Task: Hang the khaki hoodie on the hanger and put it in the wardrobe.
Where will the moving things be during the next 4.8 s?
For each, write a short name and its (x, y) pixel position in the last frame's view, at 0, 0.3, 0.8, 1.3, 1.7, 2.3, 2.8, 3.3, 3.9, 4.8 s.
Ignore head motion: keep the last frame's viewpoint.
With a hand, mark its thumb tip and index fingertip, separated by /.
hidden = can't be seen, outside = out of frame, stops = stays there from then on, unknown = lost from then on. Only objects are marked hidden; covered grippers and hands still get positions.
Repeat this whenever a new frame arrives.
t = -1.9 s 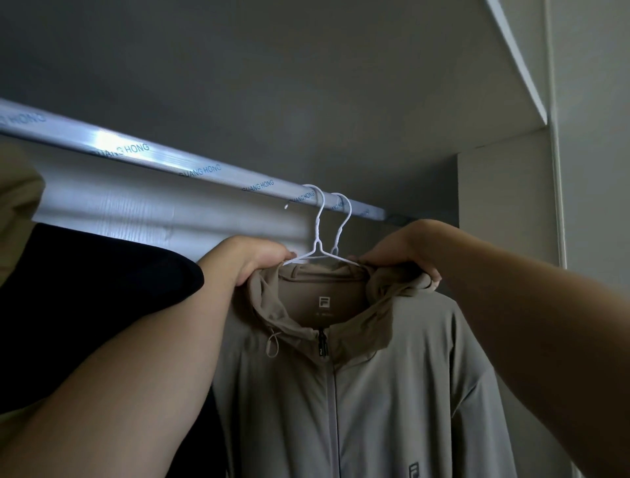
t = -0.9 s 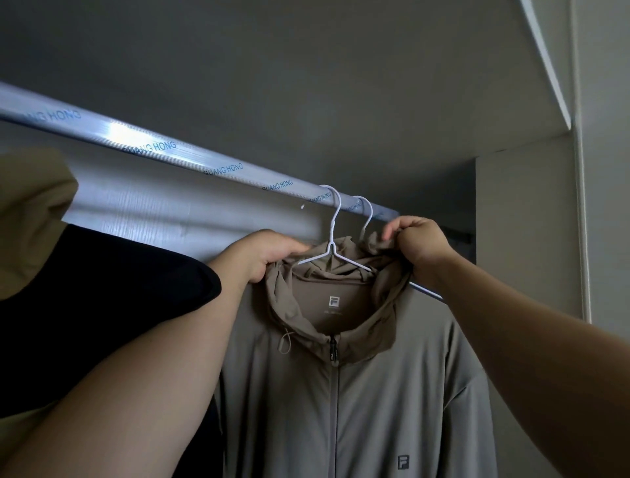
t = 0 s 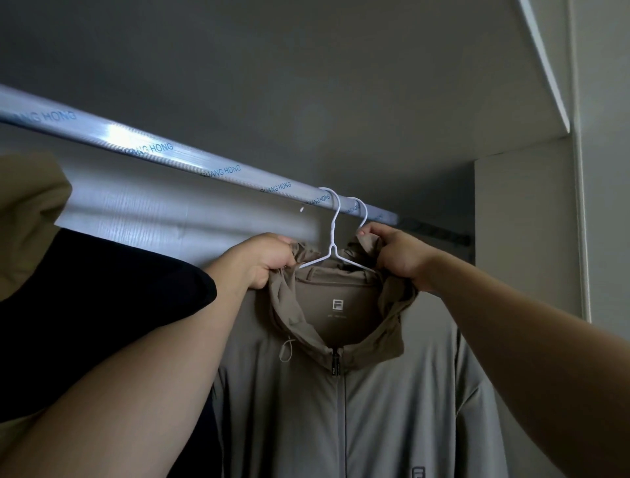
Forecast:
khaki hoodie: (354, 384) (353, 387) (357, 386) (350, 385) (345, 381) (340, 386) (339, 388) (349, 400) (341, 398) (344, 390)
left hand: (288, 272)/(311, 259) (281, 271)/(302, 262) (311, 239)/(317, 258) (271, 265)/(278, 269) (270, 267)/(274, 274) (271, 234)/(268, 243) (302, 249)/(283, 255) (293, 280)/(279, 276) (270, 249)/(292, 253) (280, 257)/(285, 258)
right hand: (385, 269)/(357, 252) (360, 221)/(358, 248) (374, 244)/(361, 241) (369, 277)/(363, 279) (401, 270)/(407, 272) (395, 241)/(399, 250) (388, 271)/(392, 276) (384, 267)/(391, 277) (387, 257)/(389, 262) (377, 292)/(384, 305)

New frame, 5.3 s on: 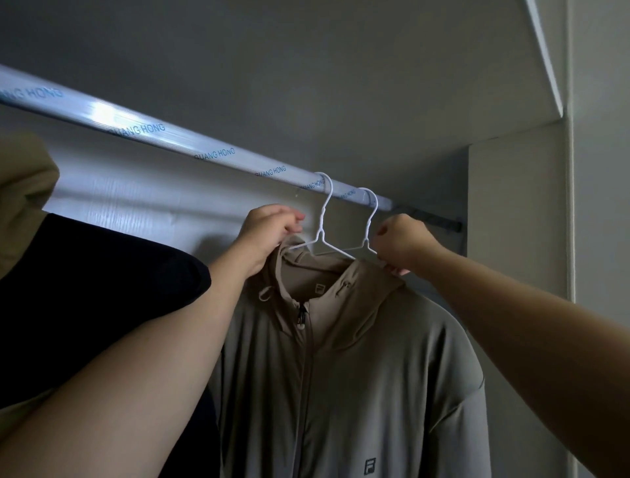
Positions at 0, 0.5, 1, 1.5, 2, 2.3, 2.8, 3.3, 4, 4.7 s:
khaki hoodie: (340, 375) (341, 398) (345, 402) (353, 431) (267, 468) outside outside outside stops
white wire hanger: (321, 240) (323, 241) (323, 242) (327, 239) (218, 232) (109, 230) outside outside stops
white wire hanger: (366, 246) (366, 246) (366, 246) (366, 246) (366, 246) (366, 246) (366, 246) (356, 273) (336, 265) (288, 232)
left hand: (292, 229)/(302, 220) (284, 232)/(279, 259) (285, 227)/(279, 251) (346, 246)/(338, 226) (237, 242)/(238, 226) (151, 234)/(139, 223) (138, 206)/(127, 173) (357, 302)/(352, 289) (352, 304)/(342, 332) (313, 298)/(308, 311)
right hand: (381, 240)/(379, 252) (369, 262)/(363, 273) (387, 248)/(392, 273) (419, 302)/(425, 321) (313, 318)/(319, 336) (216, 322)/(234, 357) (229, 273)/(208, 330) (442, 337)/(435, 317) (424, 369)/(422, 321) (414, 338)/(415, 284)

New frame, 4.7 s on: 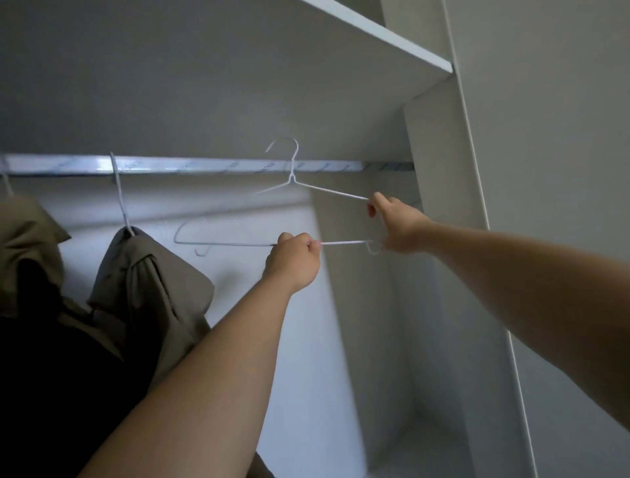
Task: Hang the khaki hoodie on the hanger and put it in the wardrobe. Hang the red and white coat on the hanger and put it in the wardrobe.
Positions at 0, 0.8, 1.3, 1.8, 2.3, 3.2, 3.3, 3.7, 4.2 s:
white wire hanger: (288, 205) (422, 297) (477, 375) outside hidden hidden hidden hidden hidden
left hand: (312, 239)/(313, 250) (419, 329)/(416, 318) (445, 379)/(452, 372) outside unknown
right hand: (381, 248)/(376, 215) (437, 402)/(461, 393) outside unknown

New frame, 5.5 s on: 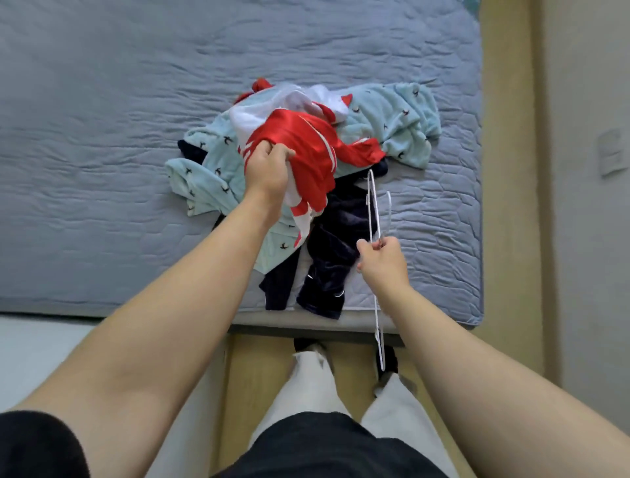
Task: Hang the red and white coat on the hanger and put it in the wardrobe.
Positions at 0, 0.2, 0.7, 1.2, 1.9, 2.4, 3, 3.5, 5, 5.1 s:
white wire hanger: (377, 261) (396, 252) (472, 301) (485, 403) outside hidden hidden hidden outside outside
red and white coat: (300, 153) (303, 156) (333, 196) outside outside outside outside outside hidden outside
left hand: (290, 153)/(289, 154) (291, 141)/(292, 136) (462, 314)/(487, 234) unknown
right hand: (362, 241)/(368, 248) (375, 231)/(395, 233) (410, 335)/(434, 263) (429, 402)/(451, 357) outside unknown

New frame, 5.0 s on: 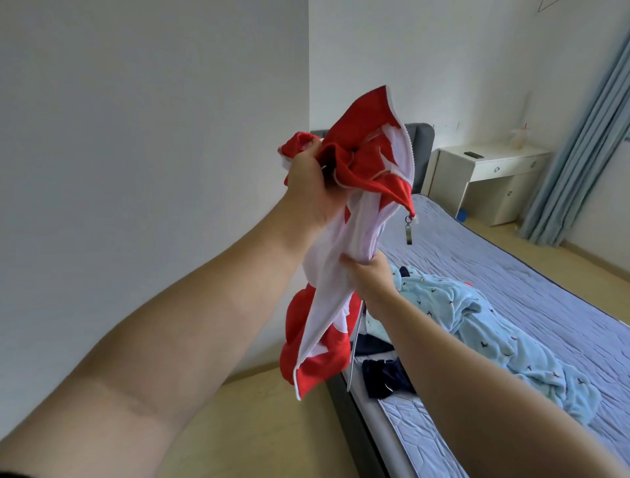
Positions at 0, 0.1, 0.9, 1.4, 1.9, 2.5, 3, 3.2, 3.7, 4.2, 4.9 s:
white wire hanger: (357, 330) (348, 325) (345, 296) (363, 319) (317, 274) (312, 275) (345, 281) (341, 297) (340, 271) (363, 274) (349, 308)
red and white coat: (343, 237) (337, 242) (313, 323) (319, 307) (281, 326) (289, 342) (292, 330) (291, 322) (307, 337) (309, 333) (264, 344)
left hand: (330, 145)/(351, 142) (318, 139)/(346, 146) (294, 305)/(280, 313) (278, 223)/(273, 228) (302, 220)/(308, 211) (281, 321)/(280, 322) (301, 237)/(304, 247) (306, 234)/(309, 233) (289, 317)/(290, 318) (253, 309)/(245, 309) (259, 248)/(264, 258)
right hand: (340, 261)/(349, 257) (345, 263)/(345, 261) (338, 255)/(335, 250) (354, 266)/(358, 270) (292, 265)/(306, 248) (291, 238)/(287, 241) (309, 277)/(316, 256) (318, 267)/(312, 259) (330, 236)/(317, 231) (357, 254)/(348, 246) (320, 270)/(331, 274)

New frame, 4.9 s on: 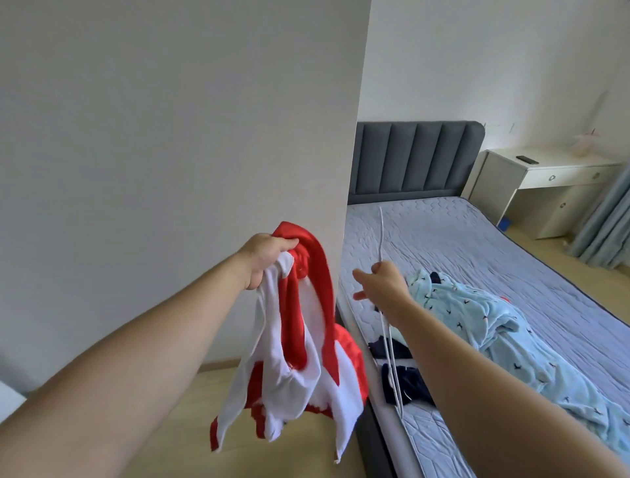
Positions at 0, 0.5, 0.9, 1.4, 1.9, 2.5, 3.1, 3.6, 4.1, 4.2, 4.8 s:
white wire hanger: (384, 315) (314, 304) (300, 308) (305, 301) (319, 299) (312, 279) (289, 273) (257, 273) (210, 249) (206, 252) (191, 282)
red and white coat: (293, 340) (247, 336) (227, 317) (271, 329) (307, 339) (275, 320) (269, 321) (267, 328) (231, 302) (229, 307) (197, 339)
left hand: (297, 242)/(300, 253) (223, 235)/(223, 243) (230, 232)/(228, 240) (302, 244)/(309, 248) (336, 273)/(334, 245) (330, 243)/(316, 253) (301, 219)/(303, 218) (260, 220)/(257, 218) (206, 206)/(197, 202) (205, 216)/(195, 211) (194, 244)/(187, 251)
right hand: (357, 271)/(368, 277) (313, 275)/(320, 302) (304, 287)/(316, 302) (318, 239)/(305, 261) (334, 244)/(328, 271) (340, 281)/(335, 278) (289, 291)/(315, 285) (344, 286)/(341, 288) (309, 234)/(332, 265) (300, 225)/(317, 258) (222, 267)/(214, 267)

